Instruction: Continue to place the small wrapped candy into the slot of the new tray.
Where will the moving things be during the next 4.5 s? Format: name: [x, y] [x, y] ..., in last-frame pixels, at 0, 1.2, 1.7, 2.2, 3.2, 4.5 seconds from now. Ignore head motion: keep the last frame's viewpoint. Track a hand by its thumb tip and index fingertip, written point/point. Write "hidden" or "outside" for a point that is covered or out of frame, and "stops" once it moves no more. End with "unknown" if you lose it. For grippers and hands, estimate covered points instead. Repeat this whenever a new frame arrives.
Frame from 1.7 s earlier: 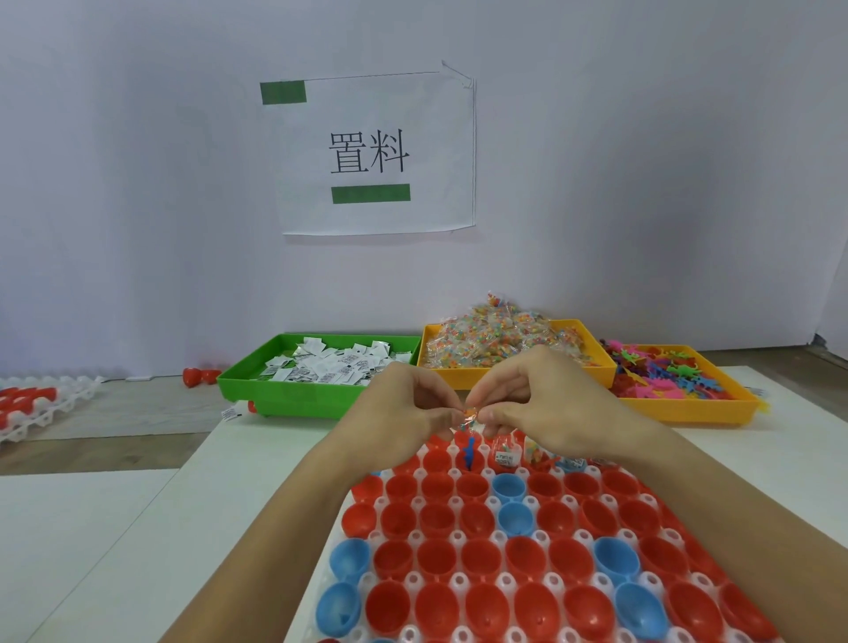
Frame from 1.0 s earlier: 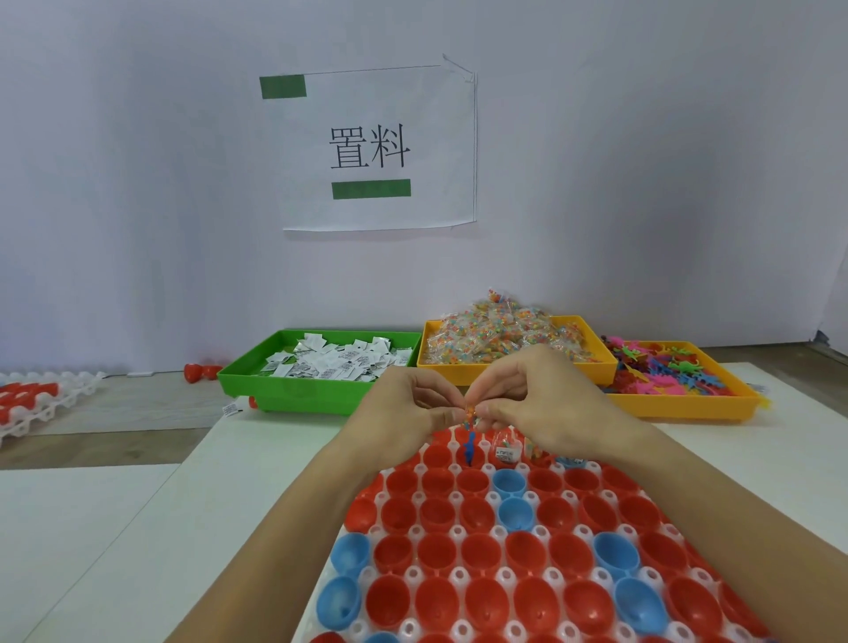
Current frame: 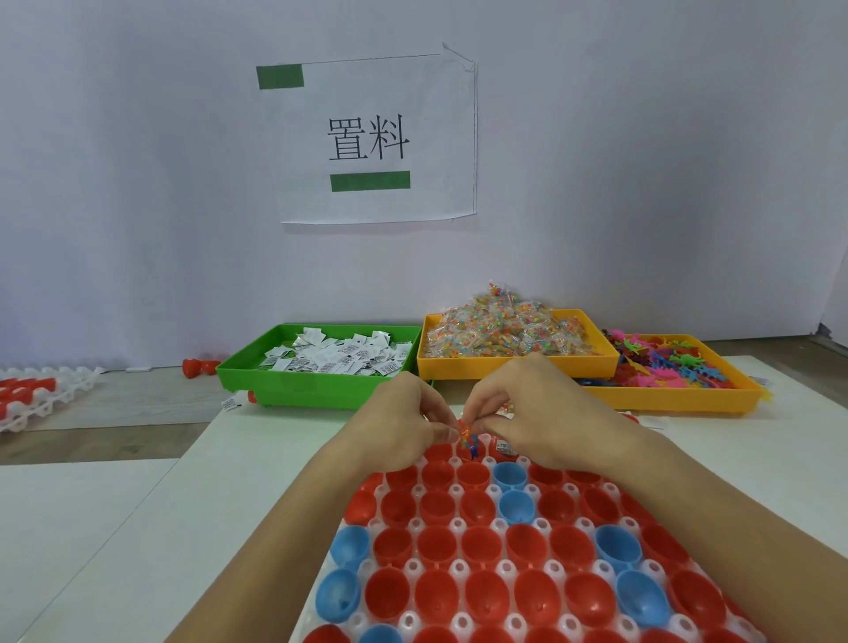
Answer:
small clear-wrapped candy: [466, 434] [471, 439] [471, 445] stops
left hand: [458, 428]/[461, 432] [470, 428]/[473, 426] [472, 432]/[475, 430] [480, 437]/[474, 417] [465, 415]/[456, 408] [368, 329]/[371, 351]
right hand: [472, 421]/[458, 427] [477, 418]/[464, 431] [474, 420]/[462, 433] [472, 422]/[458, 430] [500, 370]/[490, 374] [518, 338]/[502, 344]

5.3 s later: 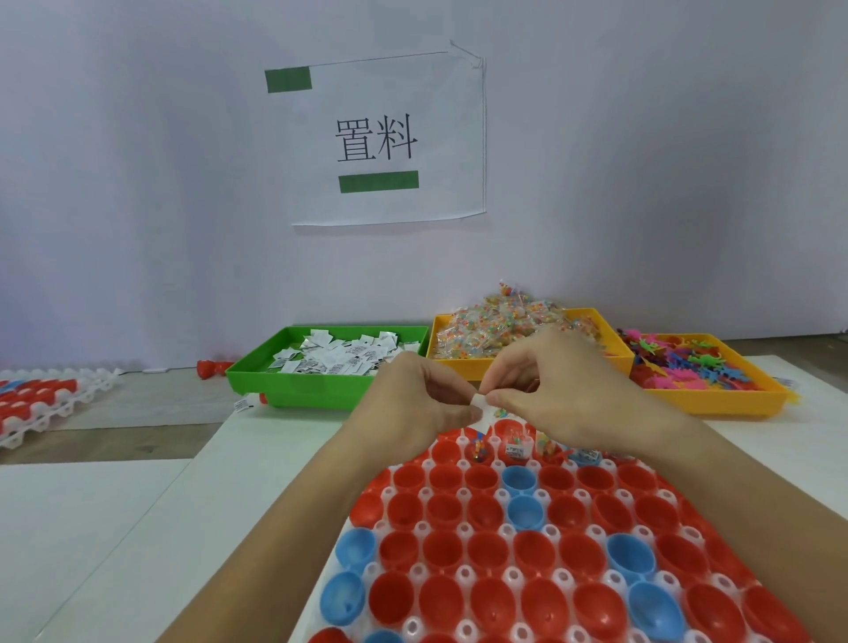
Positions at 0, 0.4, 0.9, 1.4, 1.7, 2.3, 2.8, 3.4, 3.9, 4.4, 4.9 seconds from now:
folded white paper slip: [481, 410] [484, 439] [484, 439] [484, 439] [482, 447] stops
left hand: [482, 411]/[485, 406] [481, 437]/[474, 436] [477, 448]/[480, 438] [468, 437]/[473, 440] [471, 433]/[474, 437] [471, 434]/[478, 435] [479, 442]/[483, 437] [494, 442]/[486, 431] [486, 439]/[483, 431] [481, 436]/[480, 438] [493, 438]/[487, 439]
right hand: [479, 394]/[475, 398] [482, 420]/[475, 427] [479, 422]/[478, 429] [485, 426]/[477, 429] [482, 431]/[472, 439] [478, 430]/[464, 437] [474, 430]/[459, 430] [479, 427]/[467, 435] [481, 425]/[465, 431] [486, 414]/[472, 418] [491, 397]/[478, 403]

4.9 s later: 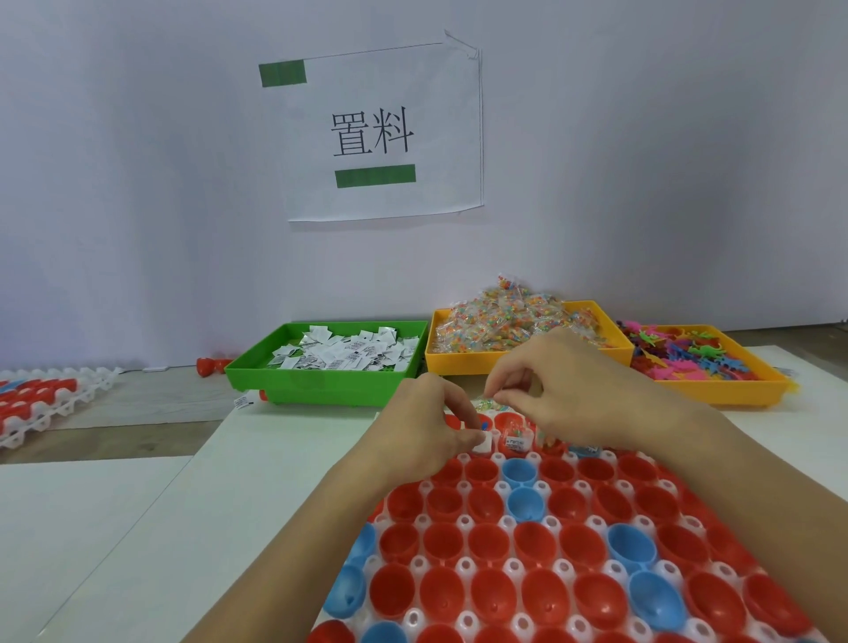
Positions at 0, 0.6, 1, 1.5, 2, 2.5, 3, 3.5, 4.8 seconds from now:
small red plastic toy: hidden hidden hidden hidden [644, 359] [636, 311] [487, 365] [447, 391] [445, 440]
left hand: [492, 431]/[487, 432] [484, 412]/[472, 404] [459, 380]/[457, 393] [463, 381]/[462, 393] [453, 374]/[459, 385] [459, 365]/[467, 376] [498, 366]/[496, 367] [440, 386]/[445, 381] [454, 426]/[458, 429]
right hand: [490, 390]/[478, 396] [650, 329]/[634, 319] [656, 363]/[658, 393] [636, 370]/[633, 375] [650, 352]/[646, 357] [643, 297]/[638, 295] [492, 363]/[482, 358] [525, 324]/[505, 325] [563, 356]/[563, 345]

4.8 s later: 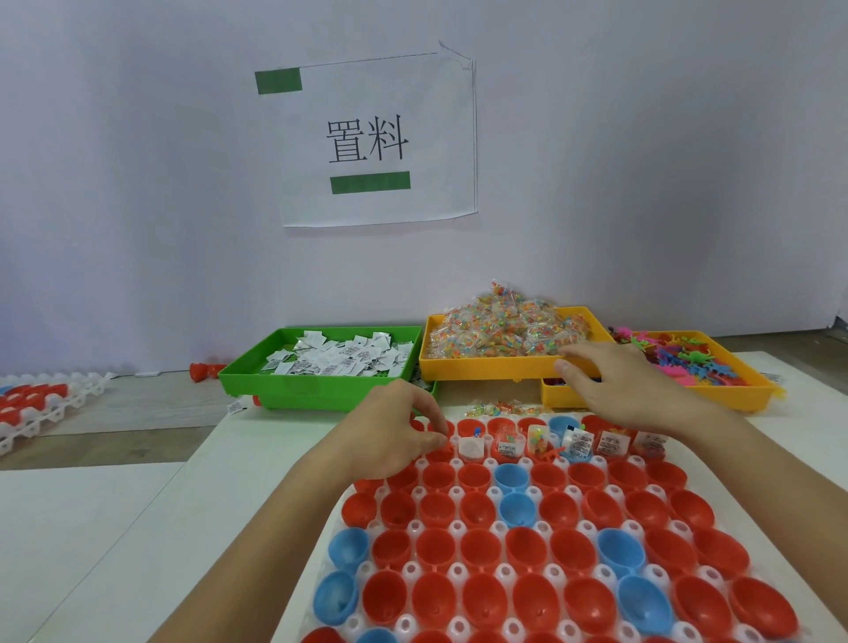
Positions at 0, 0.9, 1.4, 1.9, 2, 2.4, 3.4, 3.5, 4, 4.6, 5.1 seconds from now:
small clear-wrapped candy: hidden hidden hidden [571, 345] [575, 337] [486, 355] [480, 368] [478, 370] [443, 391] [445, 436] [441, 447]
left hand: [448, 432]/[451, 434] [450, 415]/[451, 416] [443, 399]/[448, 405] [441, 393]/[446, 401] [436, 387]/[443, 393] [462, 353]/[463, 340] [477, 363]/[479, 368] [478, 370]/[477, 369] [448, 398]/[452, 389] [458, 427]/[438, 430] [461, 443]/[437, 425]
right hand: [555, 362]/[555, 350] [564, 351]/[554, 345] [570, 339]/[553, 332] [570, 341]/[557, 349] [579, 326]/[573, 348] [501, 335]/[489, 366] [486, 358]/[480, 359] [483, 359]/[478, 356] [481, 360]/[466, 350] [507, 333]/[490, 330] [513, 328]/[493, 325]

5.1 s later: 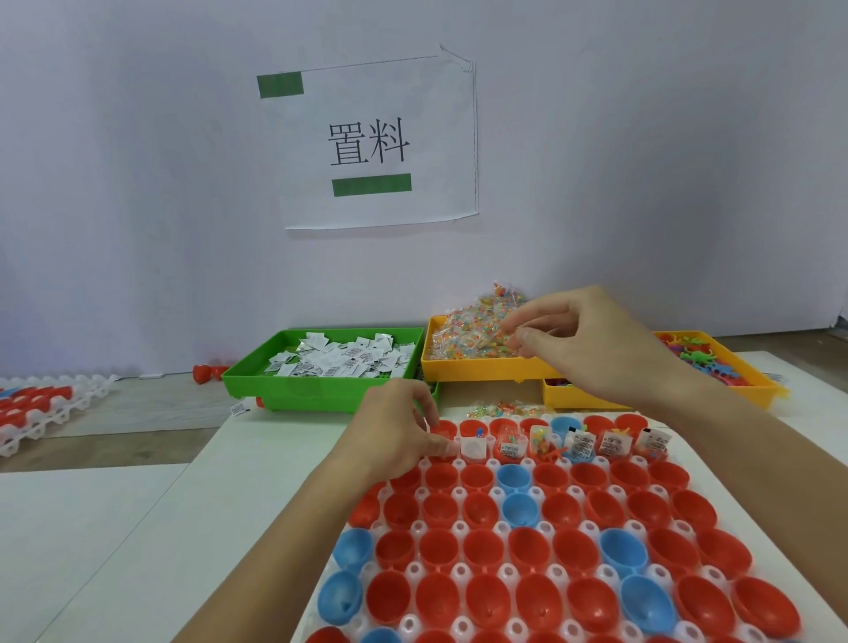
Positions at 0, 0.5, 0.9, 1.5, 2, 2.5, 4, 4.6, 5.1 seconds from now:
folded white paper slip: hidden hidden hidden hidden hidden [380, 345] [474, 363] [469, 384] [442, 445]
left hand: [463, 444]/[440, 426] [459, 438]/[441, 433] [446, 438]/[437, 431] [423, 394]/[406, 349] [397, 388]/[395, 372] [379, 342]/[381, 340] [477, 362]/[492, 360] [476, 387]/[474, 378] [451, 441]/[443, 439]
right hand: [515, 329]/[495, 326] [517, 327]/[501, 330] [522, 325]/[503, 327] [527, 320]/[509, 321] [531, 317]/[514, 320] [520, 329]/[504, 332] [482, 350]/[477, 366] [472, 367]/[476, 383] [488, 348]/[481, 363]

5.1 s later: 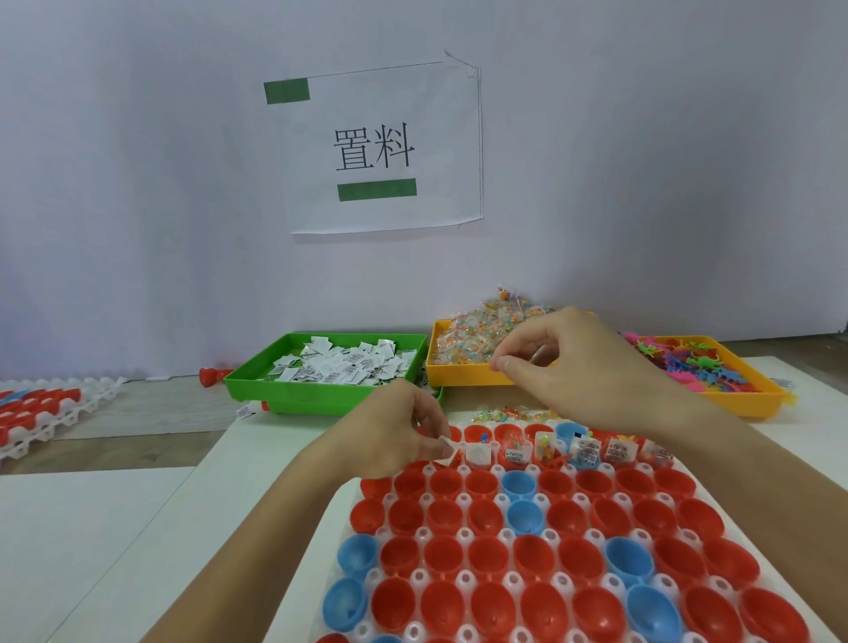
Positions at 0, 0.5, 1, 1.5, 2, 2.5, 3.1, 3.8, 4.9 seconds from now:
small pink plastic toy: hidden hidden hidden hidden hidden hidden hidden [660, 362] [481, 357]
left hand: [456, 447]/[448, 445] [463, 455]/[449, 445] [460, 455]/[452, 447] [454, 450]/[459, 436] [459, 451]/[454, 438] [461, 422]/[451, 433] [401, 361]/[408, 382] [412, 361]/[420, 378] [472, 367]/[471, 368]
right hand: [493, 354]/[486, 370] [497, 354]/[488, 366] [498, 350]/[491, 365] [508, 348]/[495, 359] [515, 346]/[504, 361] [595, 350]/[584, 356] [655, 376]/[645, 389] [662, 360]/[663, 356] [491, 348]/[488, 339]

